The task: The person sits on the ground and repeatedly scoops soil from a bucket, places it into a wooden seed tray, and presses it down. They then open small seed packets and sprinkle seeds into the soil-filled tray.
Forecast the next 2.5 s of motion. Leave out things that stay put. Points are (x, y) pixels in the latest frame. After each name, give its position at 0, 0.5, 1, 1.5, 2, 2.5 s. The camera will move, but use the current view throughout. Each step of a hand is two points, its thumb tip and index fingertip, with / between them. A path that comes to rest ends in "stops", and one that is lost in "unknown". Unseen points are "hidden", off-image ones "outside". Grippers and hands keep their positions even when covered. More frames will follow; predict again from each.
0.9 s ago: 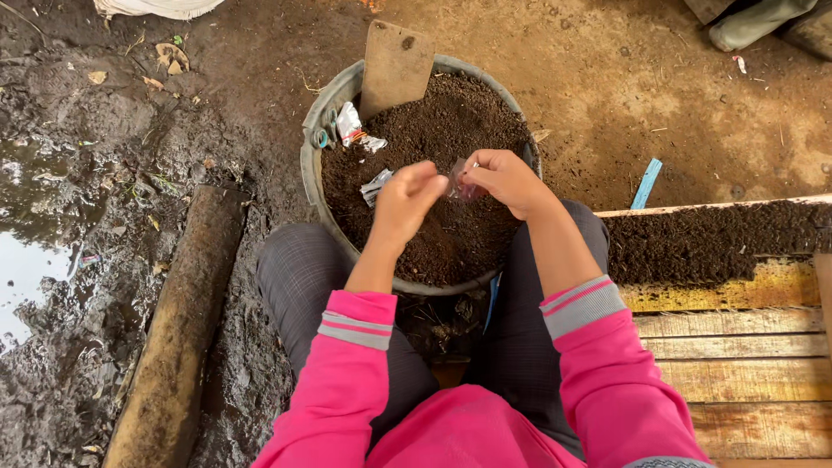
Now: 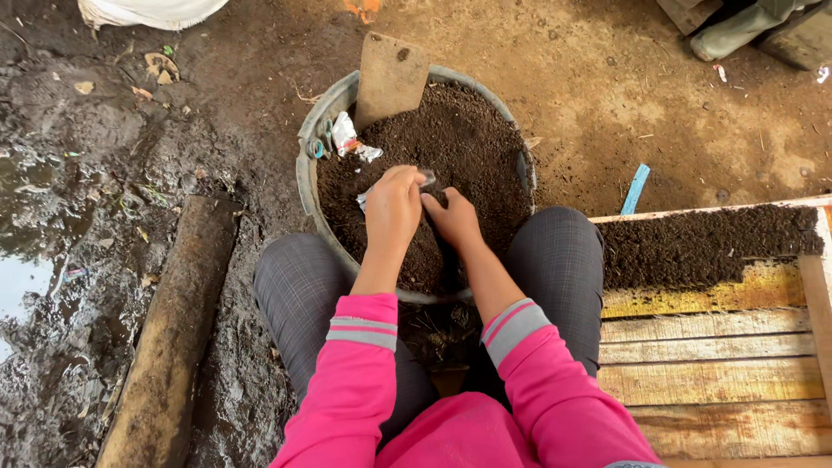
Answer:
small clear plastic seedling bag: (425, 179) (463, 191) (610, 206) (740, 267) hidden hidden
bunch of flat silvery plastic bags: (363, 200) (363, 200) (363, 200) (363, 200) (363, 200) (383, 189)
left hand: (412, 179)/(422, 182) (449, 215)/(447, 200) (597, 205)/(596, 194) (640, 320)/(644, 314) (498, 190)/(501, 185) (385, 197)/(375, 203)
right hand: (423, 197)/(439, 196) (465, 157)/(454, 167) (601, 211)/(607, 197) (731, 267)/(739, 259) (543, 186)/(537, 170) (428, 204)/(421, 198)

